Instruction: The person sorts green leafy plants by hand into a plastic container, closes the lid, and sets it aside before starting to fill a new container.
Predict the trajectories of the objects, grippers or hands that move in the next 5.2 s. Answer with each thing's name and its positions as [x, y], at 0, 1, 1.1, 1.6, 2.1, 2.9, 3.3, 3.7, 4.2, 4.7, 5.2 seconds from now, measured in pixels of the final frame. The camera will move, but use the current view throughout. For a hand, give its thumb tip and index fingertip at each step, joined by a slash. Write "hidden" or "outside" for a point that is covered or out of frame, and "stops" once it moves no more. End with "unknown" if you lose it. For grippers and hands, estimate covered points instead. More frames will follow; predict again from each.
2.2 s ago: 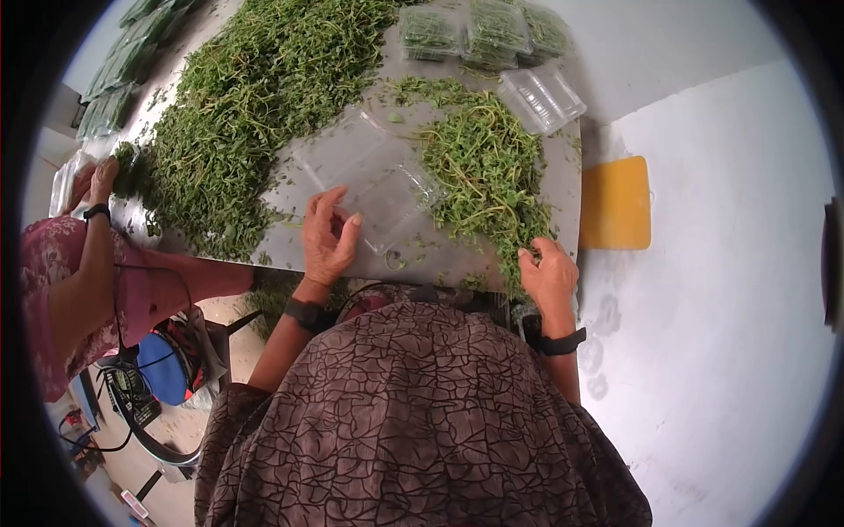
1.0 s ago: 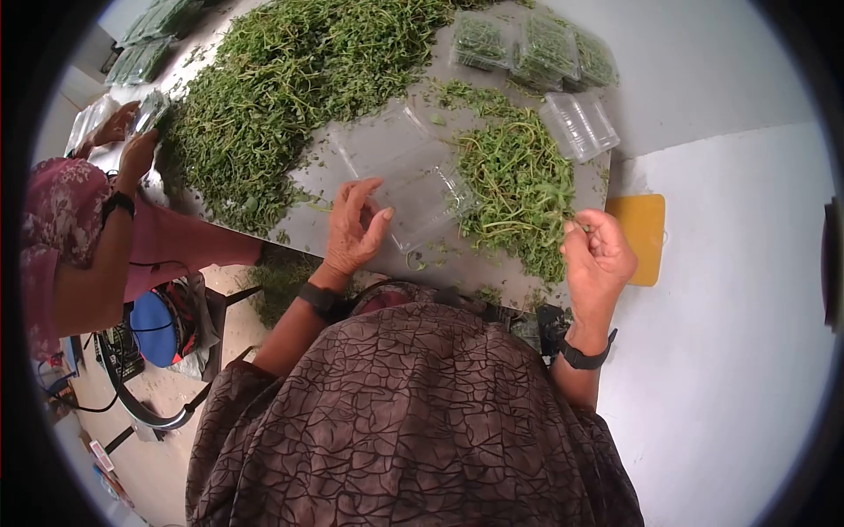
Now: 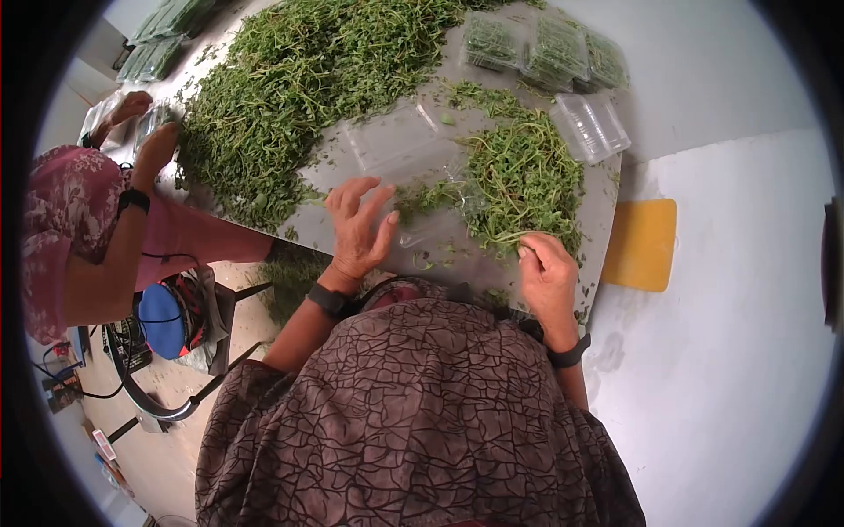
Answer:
leafy green sprig: [505, 238] [512, 234] [522, 228] [563, 233] [495, 240] [427, 194] [427, 194] [427, 194] [427, 194] hidden hidden
leafy green sprig: hidden hidden hidden hidden hidden hidden hidden [542, 224] [602, 195] [447, 195] [431, 194]
left hand: [391, 218]/[387, 189] [432, 248]/[442, 220] [427, 247]/[439, 221] [425, 250]/[422, 220] [425, 250]/[417, 217] [416, 241]/[408, 213] [414, 241]/[405, 214] [412, 241]/[403, 214] [413, 240]/[401, 214] [410, 242]/[399, 212] [410, 245]/[408, 215]
right hand: [524, 252]/[524, 237] [547, 238]/[548, 230] [558, 235]/[558, 228] [597, 224]/[597, 219] [501, 213]/[494, 221] [542, 237]/[553, 223] [553, 226]/[558, 228] [539, 229]/[549, 224] [602, 211]/[603, 200] [495, 199]/[493, 195] [516, 220]/[515, 210]

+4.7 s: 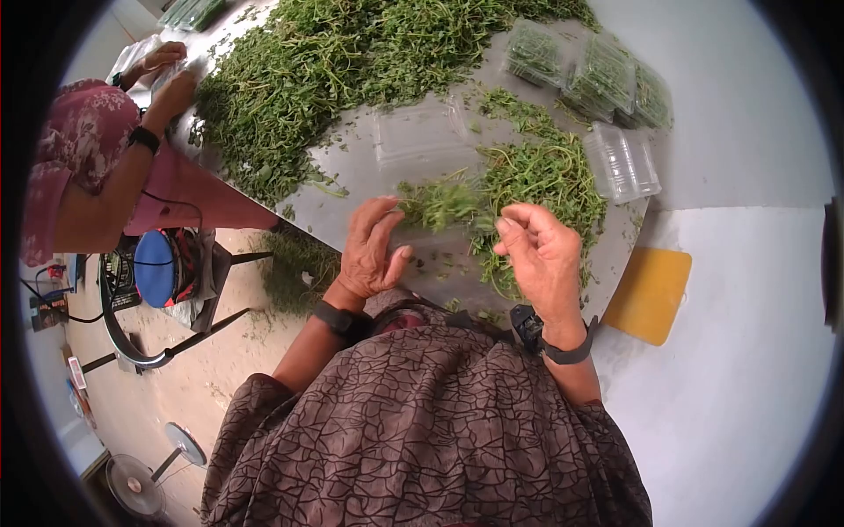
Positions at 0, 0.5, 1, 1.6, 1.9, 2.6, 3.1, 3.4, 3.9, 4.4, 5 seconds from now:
open clear plastic clamshell container: [425, 174] [425, 174] [425, 174] [418, 185] [415, 181] [413, 185] [413, 194] [418, 191] [418, 178] stops
leafy green sprig: [455, 206] [439, 201] hidden hidden hidden hidden hidden hidden hidden hidden hidden
branched leafy stem: hidden hidden hidden hidden hidden hidden hidden hidden [557, 260] [583, 268] [552, 265]
left hand: [406, 247]/[400, 213] [405, 251]/[409, 219] [450, 239]/[451, 203] [414, 233]/[424, 217] [407, 233]/[431, 221] [415, 243]/[413, 230] [442, 281]/[433, 242] [431, 278]/[427, 249] [406, 257]/[419, 241] [412, 258]/[426, 241] [542, 267]/[542, 194]
right hand: [504, 221]/[503, 216] [523, 248]/[524, 237] [460, 269]/[460, 240] [463, 266]/[465, 246] [464, 266]/[467, 247] [466, 263]/[471, 252] [530, 252]/[532, 238] [560, 264]/[561, 247] [583, 266]/[582, 259] [620, 278]/[631, 275] [589, 277]/[598, 271]

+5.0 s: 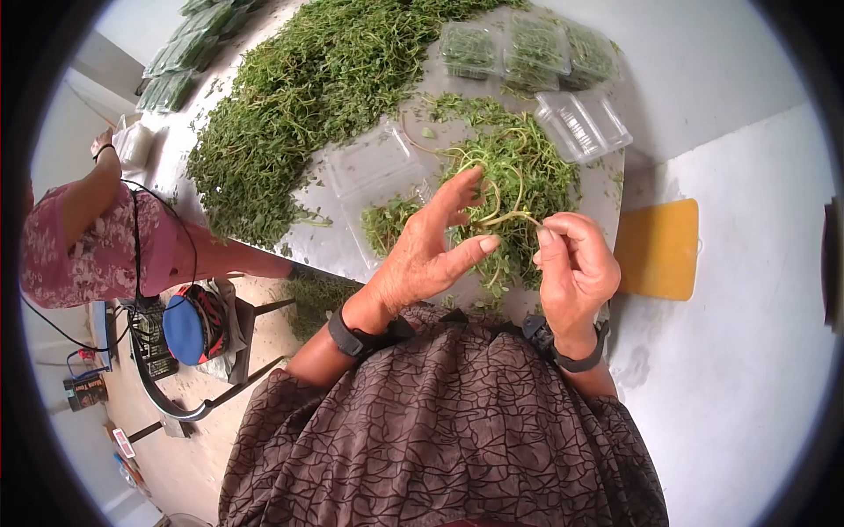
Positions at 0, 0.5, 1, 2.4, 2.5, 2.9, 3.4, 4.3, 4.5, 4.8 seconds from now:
branched leafy stem: [501, 231] [494, 222] [485, 250] [451, 286] [443, 288] [322, 268] [342, 194] [422, 239] [422, 238] [358, 184]
left hand: [492, 235]/[477, 170] [480, 223]/[487, 215] [482, 237]/[488, 247] [443, 278]/[442, 303] [433, 281]/[435, 305] [331, 225]/[351, 240] [339, 196]/[357, 190] [401, 246]/[407, 227] [405, 255]/[412, 242] [344, 204]/[362, 195]
right hand: [543, 232]/[549, 223] [522, 230]/[522, 218] [574, 208]/[568, 200] [479, 291]/[472, 278] [468, 292]/[461, 279] [511, 209]/[503, 196] [438, 234]/[440, 220] [430, 260]/[425, 254] [430, 253]/[429, 249] [472, 209]/[466, 209]

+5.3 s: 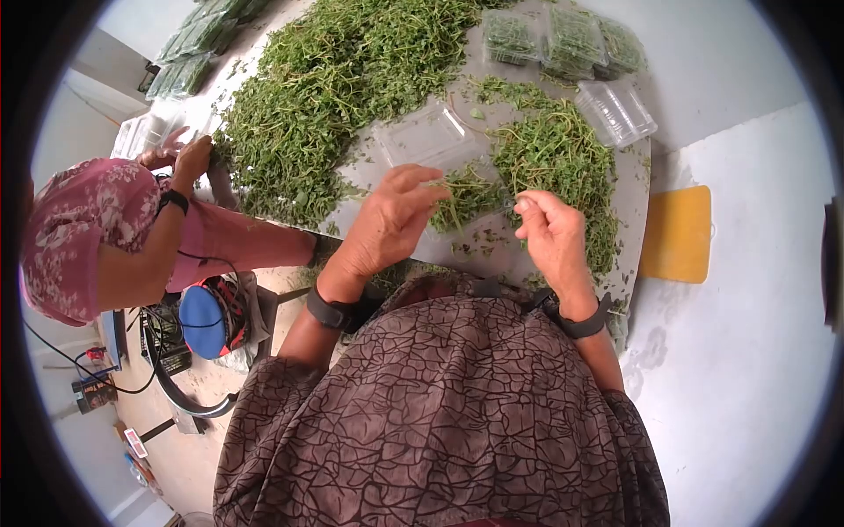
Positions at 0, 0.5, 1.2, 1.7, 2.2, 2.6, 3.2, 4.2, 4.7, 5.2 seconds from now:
long leafy green sprig: hidden hidden hidden hidden hidden hidden hidden [595, 222] [616, 213] [587, 187]
left hand: [426, 209]/[448, 192] [454, 218]/[470, 208] [453, 211]/[464, 182] [474, 213]/[476, 178] [469, 217]/[473, 193] [424, 211]/[434, 186] [387, 204]/[391, 186] [396, 203]/[396, 188] stops
right hand: [527, 199]/[522, 195] [510, 220]/[507, 217] [525, 224]/[522, 220] [539, 223]/[536, 219] [574, 222]/[573, 217] [581, 210]/[596, 204] [608, 207]/[604, 206] [589, 223]/[594, 211] [616, 212]/[617, 198] [607, 186]/[597, 175]

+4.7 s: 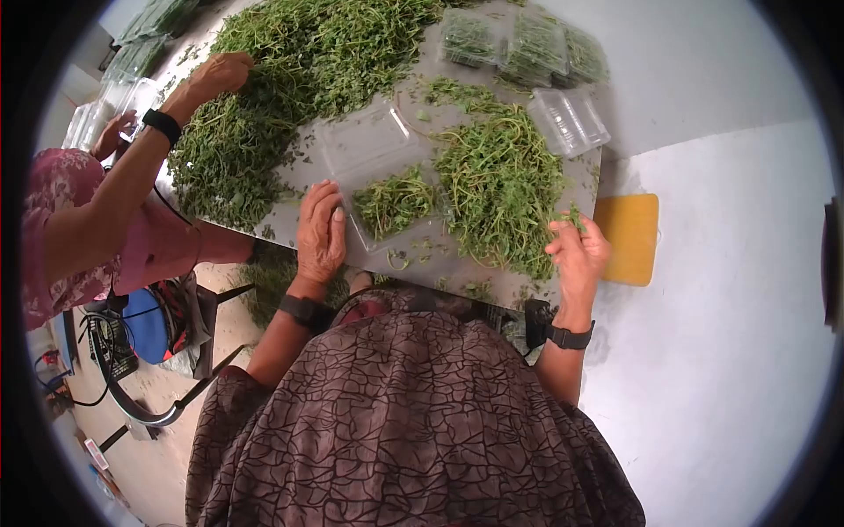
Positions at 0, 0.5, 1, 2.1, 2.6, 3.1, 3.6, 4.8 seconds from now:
long leafy green sprig: [561, 224] [533, 201] [406, 198] [389, 212] hidden hidden hidden hidden
left hand: [338, 210]/[339, 196] [339, 210]/[338, 196] [337, 213]/[337, 197] [339, 216]/[335, 194] [368, 252]/[369, 213] [374, 252]/[371, 215] [368, 248]/[359, 205] [355, 233]/[340, 192]
right hand: [561, 223]/[563, 209] [554, 202]/[544, 189] [436, 204]/[429, 171] [406, 217]/[405, 220] [393, 233]/[400, 217] [406, 214]/[416, 192] [464, 196]/[479, 177] [468, 179]/[462, 181]

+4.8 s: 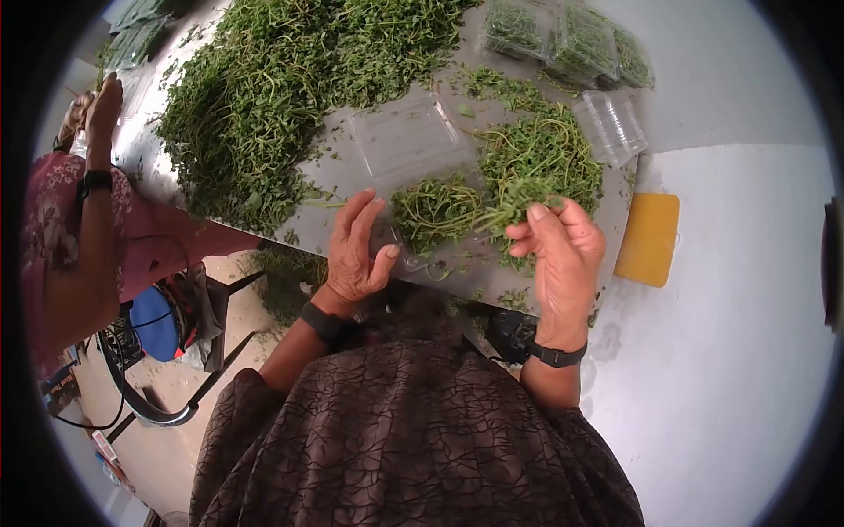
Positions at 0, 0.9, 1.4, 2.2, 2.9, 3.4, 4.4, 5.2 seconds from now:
leafy green sprig: [520, 204] [436, 210] [431, 213] hidden hidden hidden hidden hidden
leafy green sprig: hidden hidden hidden hidden [583, 224] [572, 232] [421, 211] [423, 214]
left hand: [395, 245]/[379, 199] [400, 250]/[385, 203] [402, 251]/[390, 204] [403, 249]/[389, 204] [405, 249]/[388, 203] [394, 248]/[385, 202] [399, 257]/[400, 215] [405, 270]/[410, 227]
right hand: [536, 205]/[527, 204] [451, 221]/[451, 192] [449, 216]/[448, 190] [560, 237]/[568, 221] [580, 237]/[592, 229] [579, 238]/[591, 218] [435, 248]/[420, 234] [439, 243]/[431, 232]

